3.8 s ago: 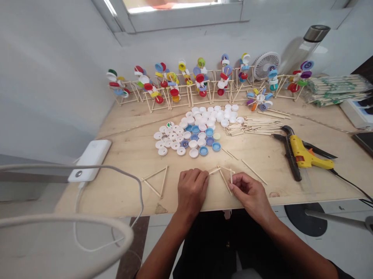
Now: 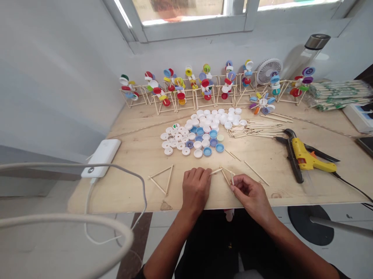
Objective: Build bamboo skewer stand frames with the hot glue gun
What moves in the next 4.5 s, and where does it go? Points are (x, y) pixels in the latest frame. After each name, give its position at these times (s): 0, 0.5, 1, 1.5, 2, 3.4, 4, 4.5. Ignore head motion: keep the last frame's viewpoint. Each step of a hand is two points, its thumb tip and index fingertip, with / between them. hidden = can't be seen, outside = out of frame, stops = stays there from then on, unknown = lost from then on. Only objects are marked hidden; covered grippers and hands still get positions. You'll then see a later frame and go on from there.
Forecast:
short bamboo skewer: (256, 173) (256, 173) (256, 173) (256, 173) (256, 173) (255, 172) (261, 180) (242, 214)
right hand: (231, 186)/(231, 185) (231, 186)/(231, 185) (231, 187)/(231, 185) (231, 187)/(231, 185) (231, 187)/(231, 186) (263, 179)/(261, 174) (269, 192)/(268, 197) (293, 188)/(288, 181)

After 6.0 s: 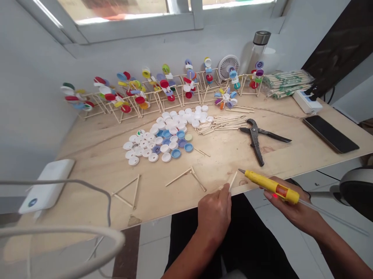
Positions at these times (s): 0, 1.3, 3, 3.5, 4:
right hand: (266, 193)/(265, 193) (262, 192)/(269, 198) (261, 191)/(271, 200) (263, 193)/(268, 198) (260, 195)/(268, 202)

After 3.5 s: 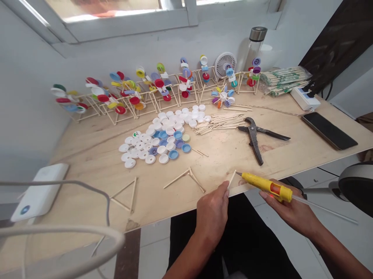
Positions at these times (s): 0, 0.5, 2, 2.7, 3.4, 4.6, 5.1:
short bamboo skewer: (230, 182) (229, 185) (154, 205) (161, 197) (175, 194) (187, 194) (188, 195)
yellow hot glue gun: (270, 188) (269, 189) (270, 139) (267, 136) (264, 140) stops
left hand: (226, 192)/(230, 184) (226, 194)/(229, 185) (141, 218)/(148, 201) (159, 211)/(161, 198) (169, 211)/(173, 198) (180, 199)/(184, 201) (183, 201)/(187, 202)
right hand: (262, 193)/(267, 197) (260, 195)/(268, 202) (271, 144)/(268, 136) (272, 140)/(269, 134) (266, 147)/(262, 135) (206, 193)/(208, 195) (206, 192)/(208, 195)

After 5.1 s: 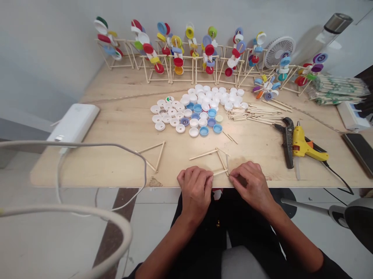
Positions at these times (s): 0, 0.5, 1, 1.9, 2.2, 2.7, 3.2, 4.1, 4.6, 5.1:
short bamboo skewer: (216, 174) (216, 174) (216, 175) (217, 177) (222, 174) (223, 175) (223, 174) (217, 179) (217, 178) (214, 181)
left hand: (210, 177)/(213, 179) (211, 177)/(213, 180) (210, 178)/(214, 180) (213, 180)/(216, 179) (218, 179)/(223, 176) (218, 178)/(224, 176) (218, 177)/(224, 178) (213, 183)/(214, 180) (211, 184)/(213, 184) (149, 171)/(149, 168)
right hand: (232, 177)/(233, 179) (231, 176)/(233, 179) (231, 175)/(232, 178) (231, 175)/(233, 178) (230, 176)/(233, 177) (231, 175)/(233, 177) (231, 175)/(232, 177) (234, 176)/(233, 176) (234, 176)/(233, 173) (234, 173)/(232, 171)

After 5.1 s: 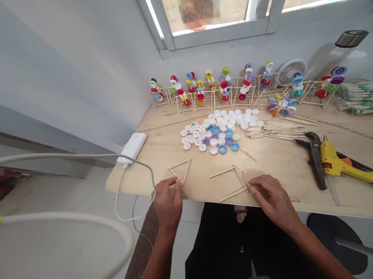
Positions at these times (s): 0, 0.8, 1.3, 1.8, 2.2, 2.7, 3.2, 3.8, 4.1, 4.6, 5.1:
bamboo skewer triangle: (241, 177) (241, 177) (242, 177) (242, 176) (252, 176) (268, 177) (267, 177) (270, 177) stops
bamboo skewer triangle: (181, 170) (187, 170) (195, 180) (197, 184) (208, 181) (225, 174) stops
short bamboo skewer: (222, 172) (222, 172) (222, 172) (222, 172) (233, 166) (248, 166) stops
short bamboo skewer: (233, 195) (233, 195) (233, 195) (233, 195) (239, 191) (252, 189) stops
left hand: (179, 183)/(179, 180) (177, 167)/(177, 170) (187, 178)/(183, 180) (190, 178)/(186, 181) (200, 175)/(197, 178) (218, 168)/(215, 169) (218, 173)/(214, 163) (217, 172)/(213, 162) (217, 173)/(213, 163) (218, 175)/(214, 164) (219, 173)/(216, 165)
right hand: (253, 189)/(251, 187) (250, 188)/(247, 185) (246, 184)/(244, 182) (244, 181)/(243, 182) (252, 180)/(251, 182) (270, 180)/(268, 184) (270, 182)/(268, 182) (285, 188)/(287, 171) (287, 194)/(286, 178) (278, 188)/(276, 183) (282, 185)/(279, 180)

